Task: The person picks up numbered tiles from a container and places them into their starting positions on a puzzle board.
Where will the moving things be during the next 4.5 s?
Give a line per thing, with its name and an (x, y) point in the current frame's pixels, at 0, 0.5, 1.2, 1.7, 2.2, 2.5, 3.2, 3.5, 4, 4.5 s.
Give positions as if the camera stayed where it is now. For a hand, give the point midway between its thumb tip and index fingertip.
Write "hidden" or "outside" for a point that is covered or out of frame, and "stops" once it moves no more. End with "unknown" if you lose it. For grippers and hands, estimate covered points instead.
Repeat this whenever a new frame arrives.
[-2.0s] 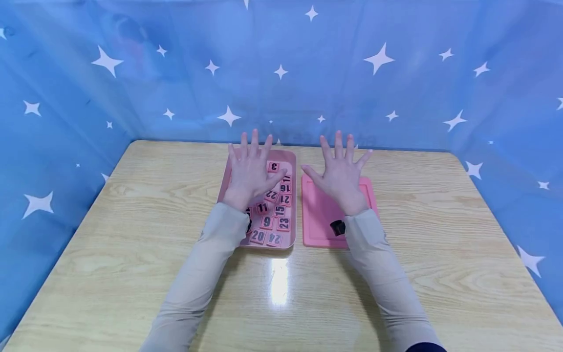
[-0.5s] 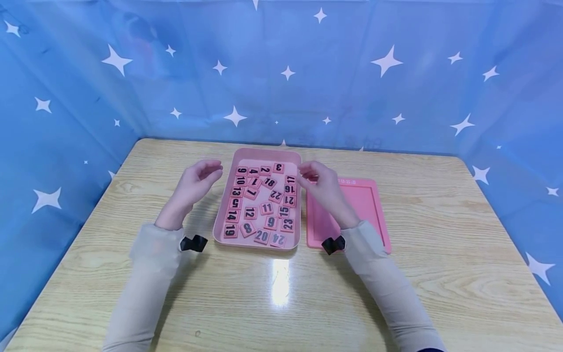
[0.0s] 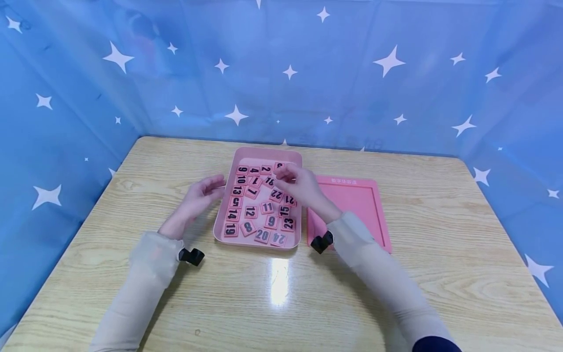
pink number 1 tile: (255, 180) (255, 180) (255, 180) (255, 180) (256, 180) (261, 172) (314, 179) (324, 188) (326, 192) (325, 192)
right hand: (281, 178) (264, 169) (261, 181) (262, 182) (263, 184) (268, 179) (323, 182) (331, 193) (335, 198) (333, 192)

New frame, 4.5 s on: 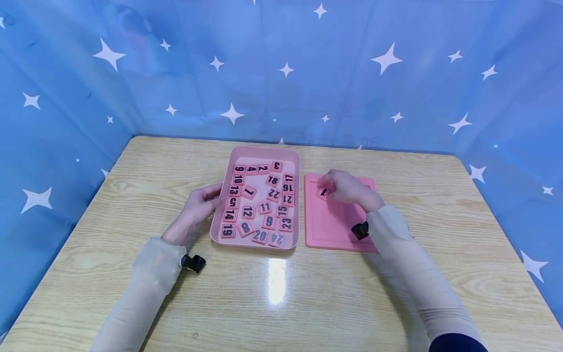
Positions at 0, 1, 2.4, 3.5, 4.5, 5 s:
pink number 2 tile: (263, 168) (263, 168) (263, 168) (262, 168) (268, 160) (307, 172)
right hand: (331, 191) (331, 197) (292, 159) (268, 166) (275, 163) (314, 174)

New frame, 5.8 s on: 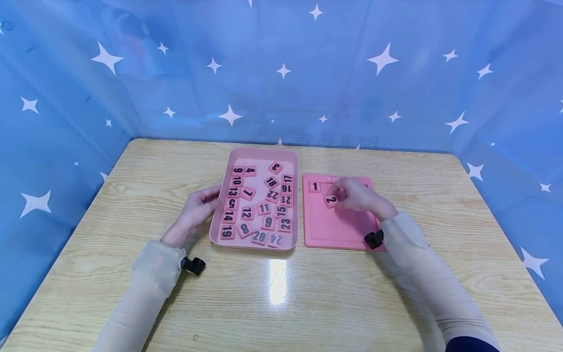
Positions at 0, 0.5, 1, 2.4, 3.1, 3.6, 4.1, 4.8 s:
pink number 2 tile: (331, 199) (331, 200) (329, 198) (326, 186) hidden hidden hidden (327, 186)
pink number 3 tile: (275, 167) (275, 167) (275, 167) (275, 167) (275, 167) (276, 167) (276, 167) (308, 170)
right hand: (340, 201) (341, 203) (341, 203) (336, 187) (283, 161) (284, 170) (281, 172) (314, 175)

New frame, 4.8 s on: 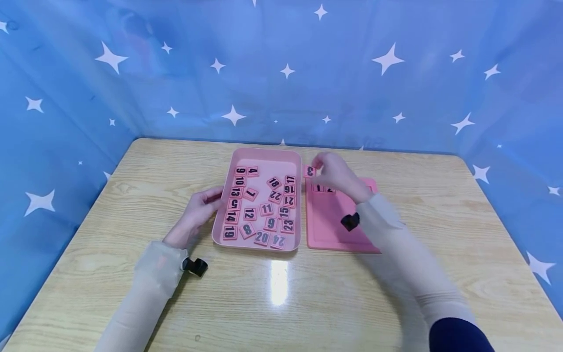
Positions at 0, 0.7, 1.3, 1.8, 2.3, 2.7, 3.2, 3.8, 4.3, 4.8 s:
pink number 3 tile: (311, 171) (347, 198) (348, 199) (348, 200) (347, 195) (344, 192) (342, 188) stops
right hand: (317, 175) (358, 201) (358, 201) (358, 203) (359, 202) (357, 201) (355, 197) (328, 170) (263, 163) (262, 169)

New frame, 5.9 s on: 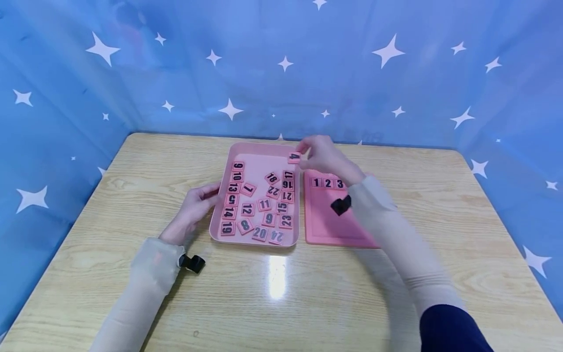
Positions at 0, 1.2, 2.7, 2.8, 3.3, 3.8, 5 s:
pink number 4 tile: (294, 156) (350, 200) (352, 185) stops
right hand: (305, 160) (361, 201) (363, 186) (364, 185) (362, 172) (308, 151) (242, 194)

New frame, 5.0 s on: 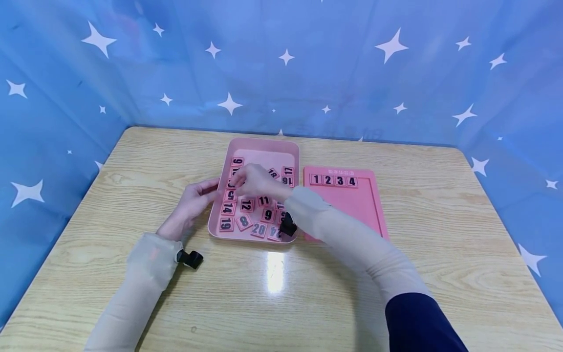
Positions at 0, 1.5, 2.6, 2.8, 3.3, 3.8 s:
pink number 5 tile: (230, 196) (232, 192) (247, 182) (271, 183) (330, 194) (354, 201)
right hand: (241, 190) (248, 191) (253, 189) (278, 187) (340, 196) (365, 202)

